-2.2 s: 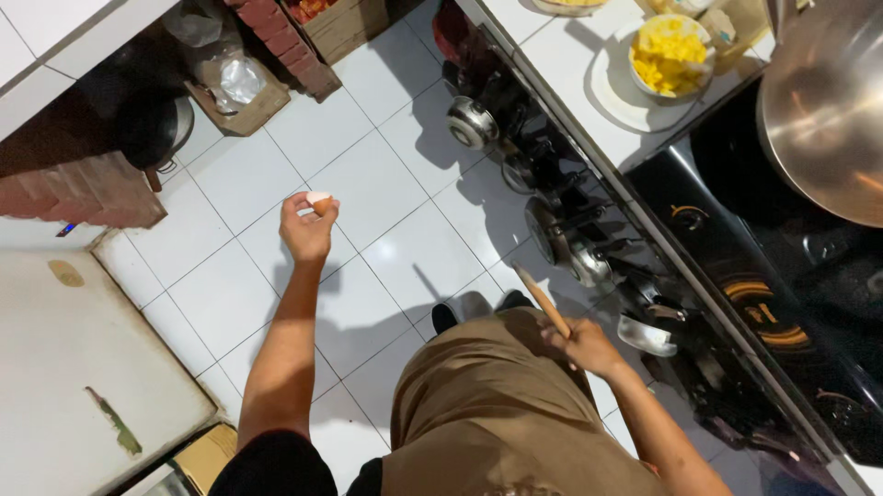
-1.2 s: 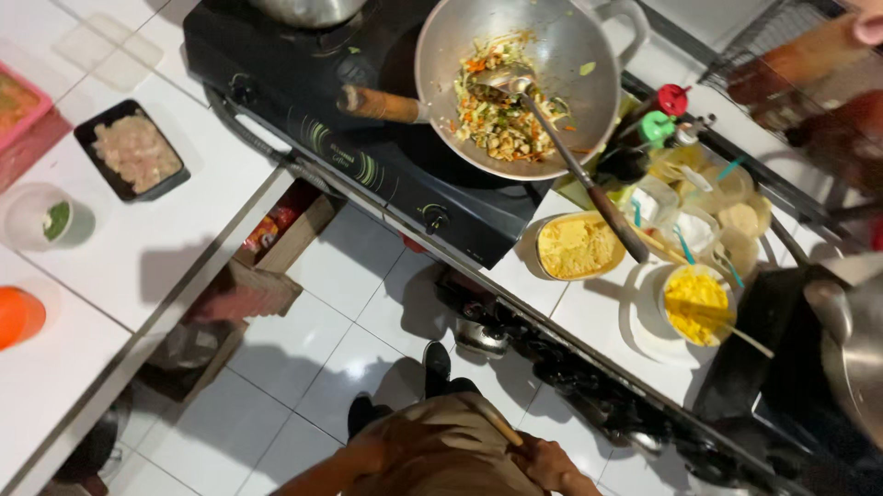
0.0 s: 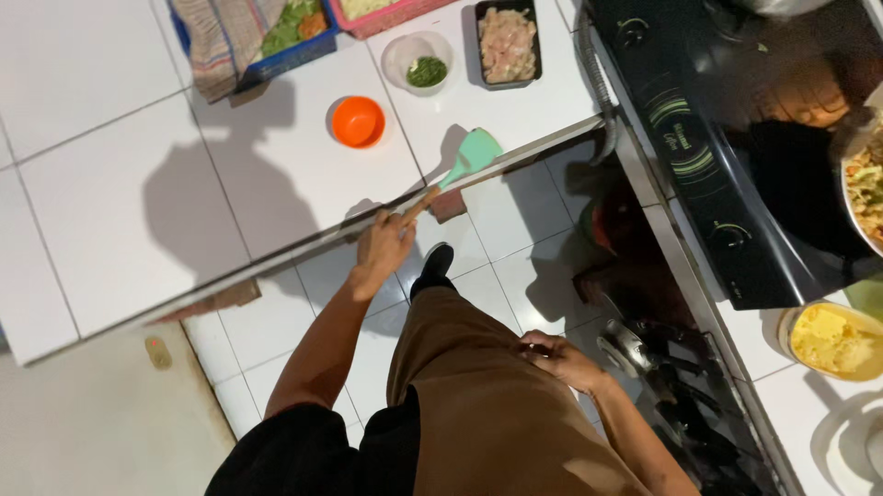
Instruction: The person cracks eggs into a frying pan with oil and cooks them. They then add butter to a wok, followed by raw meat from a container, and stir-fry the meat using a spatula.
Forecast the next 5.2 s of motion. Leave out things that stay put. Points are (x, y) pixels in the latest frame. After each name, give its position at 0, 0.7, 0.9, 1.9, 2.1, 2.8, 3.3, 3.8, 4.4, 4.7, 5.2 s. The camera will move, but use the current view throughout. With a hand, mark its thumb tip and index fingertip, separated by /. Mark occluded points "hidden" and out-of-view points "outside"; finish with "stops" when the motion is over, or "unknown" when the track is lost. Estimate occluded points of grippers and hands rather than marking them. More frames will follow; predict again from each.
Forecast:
green spatula with wooden handle: (447, 179) (438, 152) (467, 151) (502, 100) stops
left hand: (412, 224)/(400, 225) (385, 188)/(372, 186) (416, 203)/(412, 181) (488, 285)/(465, 279) (541, 288)/(517, 280) (804, 342)/(809, 320) (816, 330)/(808, 320) (830, 331)/(813, 320) (829, 321)/(788, 315) (758, 336)/(734, 335) (710, 348)/(682, 347)
right hand: (523, 356)/(514, 355) (500, 318)/(497, 317) (526, 341)/(521, 342) outside outside outside outside (878, 422)/(867, 431) outside outside outside

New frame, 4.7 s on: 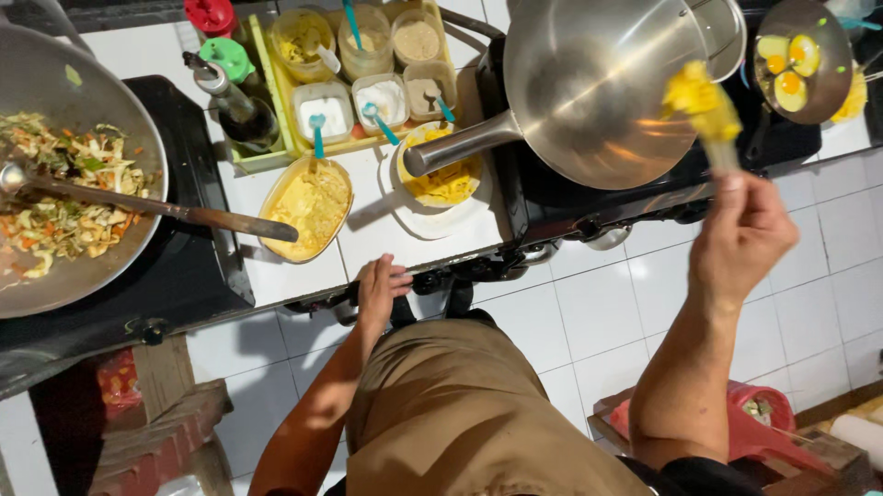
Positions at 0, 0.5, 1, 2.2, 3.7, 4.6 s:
metal butter knife: (720, 146) (763, 85) (806, 103) (453, 189) (468, 184) (471, 193)
left hand: (384, 258)/(392, 259) (389, 303)/(392, 313) (389, 347)/(365, 351) (328, 398)/(334, 408) (346, 379)/(343, 389) (336, 346)/(340, 351)
right hand: (737, 180)/(713, 183) (770, 139)/(763, 124) (788, 162)/(780, 144) (470, 189)/(470, 198) (484, 211)/(483, 193) (530, 309)/(535, 299)

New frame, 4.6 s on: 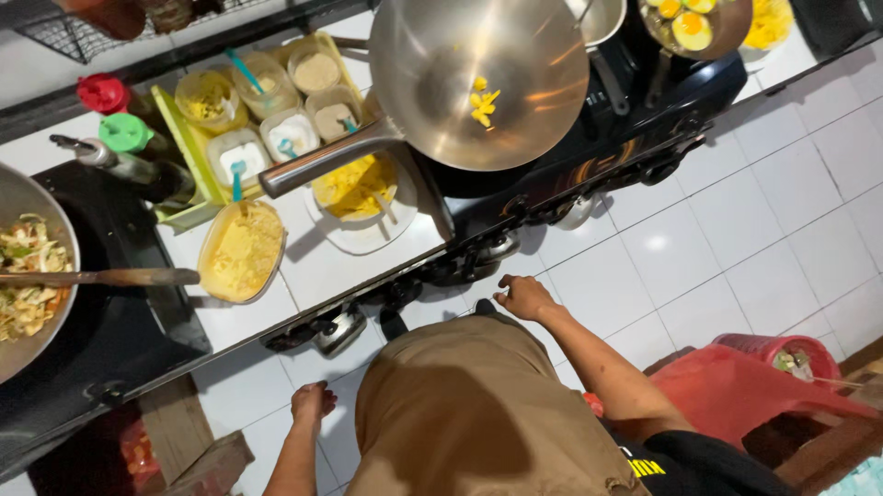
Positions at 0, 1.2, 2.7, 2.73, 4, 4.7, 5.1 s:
small frying pan with eggs: (694, 17) (694, 17) (694, 17) (694, 17) outside outside outside
left hand: (324, 377)/(330, 381) (429, 400)/(427, 410) (425, 407)/(424, 414) (419, 403)/(419, 407) (518, 439)/(529, 447) (524, 437)/(533, 444) (527, 434)/(531, 440)
right hand: (496, 295)/(502, 285) (672, 119)/(674, 126) (588, 328)/(583, 330) (589, 333)/(584, 335) (626, 60)/(611, 68) (630, 60)/(620, 71) (626, 55)/(616, 64)

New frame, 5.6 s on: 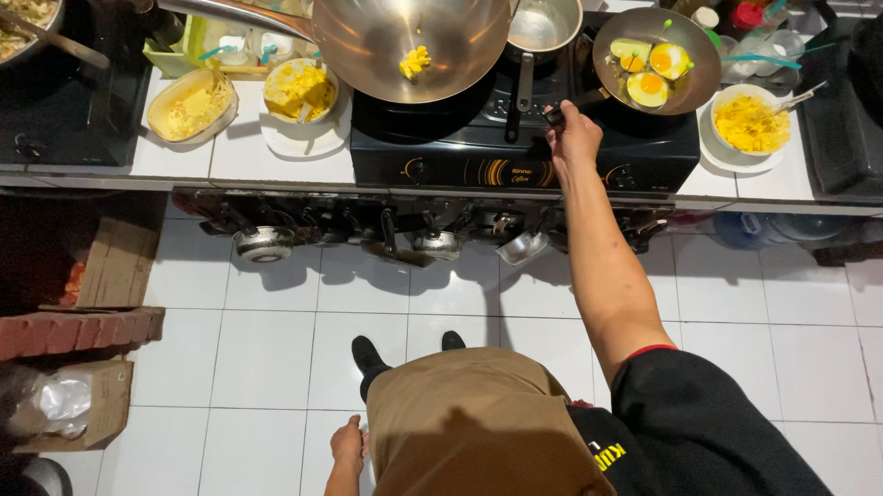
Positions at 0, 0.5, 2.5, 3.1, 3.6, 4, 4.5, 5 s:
left hand: (357, 407)/(364, 421) (357, 404)/(364, 417) (359, 396)/(365, 412) (378, 372)/(372, 383) (384, 388)/(383, 409) (378, 420)/(378, 426) (380, 417)/(378, 423) (420, 418)/(417, 424)
right hand: (565, 101)/(559, 109) (566, 98)/(560, 107) (511, 348)/(509, 341) (525, 303)/(523, 307) (519, 325)/(518, 329) (517, 321)/(517, 325) (525, 320)/(515, 325) (542, 333)/(546, 342)

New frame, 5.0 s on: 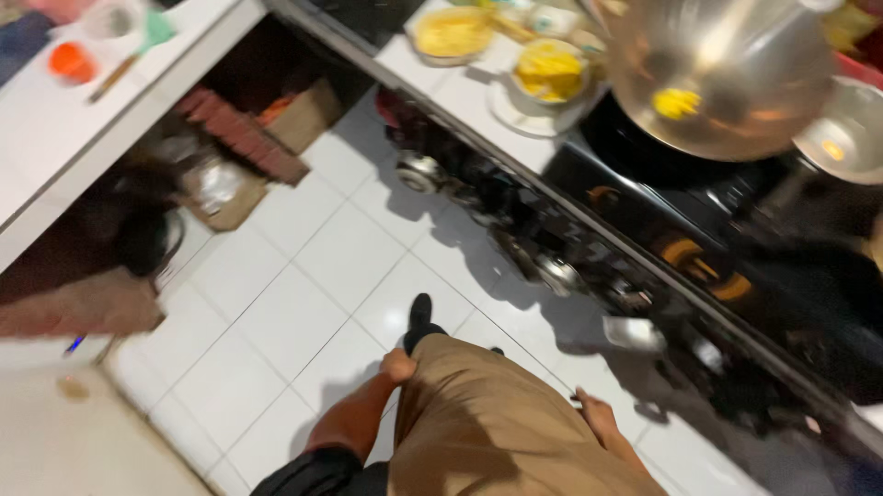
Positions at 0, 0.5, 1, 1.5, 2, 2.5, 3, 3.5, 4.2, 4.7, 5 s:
metal butter knife: (562, 60) (562, 60) (562, 60) (562, 60) outside outside outside outside outside outside outside
left hand: (420, 358)/(413, 360) (429, 353)/(420, 359) (403, 325)/(401, 332) (347, 198)/(346, 207) (345, 200)/(343, 212) (375, 187)/(371, 198) (435, 230)/(427, 238) (443, 242)/(433, 247) (437, 249)/(429, 254) stops
right hand: (572, 381)/(566, 391) (563, 315)/(563, 313) (535, 205)/(539, 200) (514, 102)/(533, 78) (538, 52)/(544, 38) (638, 66)/(646, 49) outside outside outside outside outside

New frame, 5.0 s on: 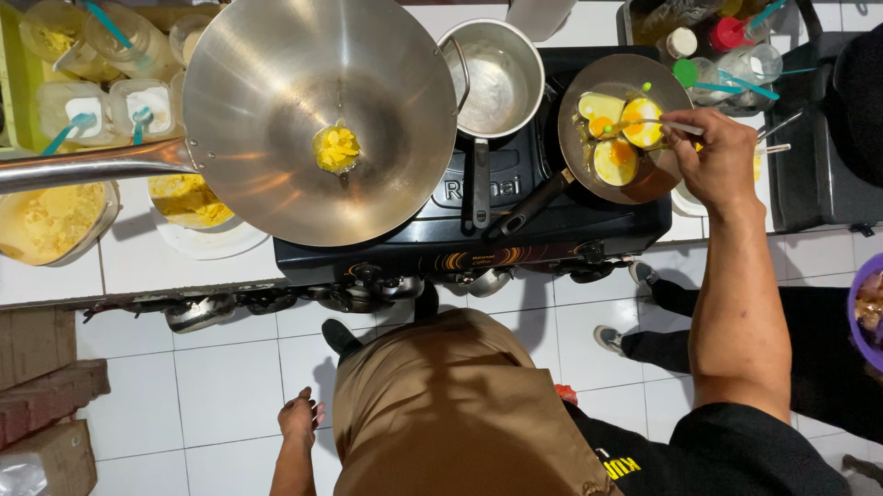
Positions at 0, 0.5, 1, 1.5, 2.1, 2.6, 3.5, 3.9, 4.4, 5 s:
metal butter knife: (654, 123) (657, 122) (703, 87) (550, 132) (209, 201) (193, 225) stops
black stove knob: (589, 251) (589, 251) (589, 251) (589, 251) (589, 251) (589, 251) (589, 251) (589, 251) (612, 258) (603, 295)
left hand: (306, 388)/(310, 388) (307, 385)/(309, 388) (309, 382)/(310, 388) (287, 389)/(289, 396) (227, 434)/(241, 440) (213, 373)/(221, 379) (309, 429)/(315, 446) (290, 434)/(296, 442) (280, 439)/(283, 449) (289, 471)/(302, 477)
right hand: (671, 131)/(668, 121) (673, 135)/(665, 121) (729, 110)/(726, 97) (586, 174)/(586, 149) (226, 209)/(212, 187) (350, 342)/(355, 326) (504, 348)/(507, 350) (566, 279)/(558, 280) (610, 237)/(611, 241) (602, 257)/(623, 257)

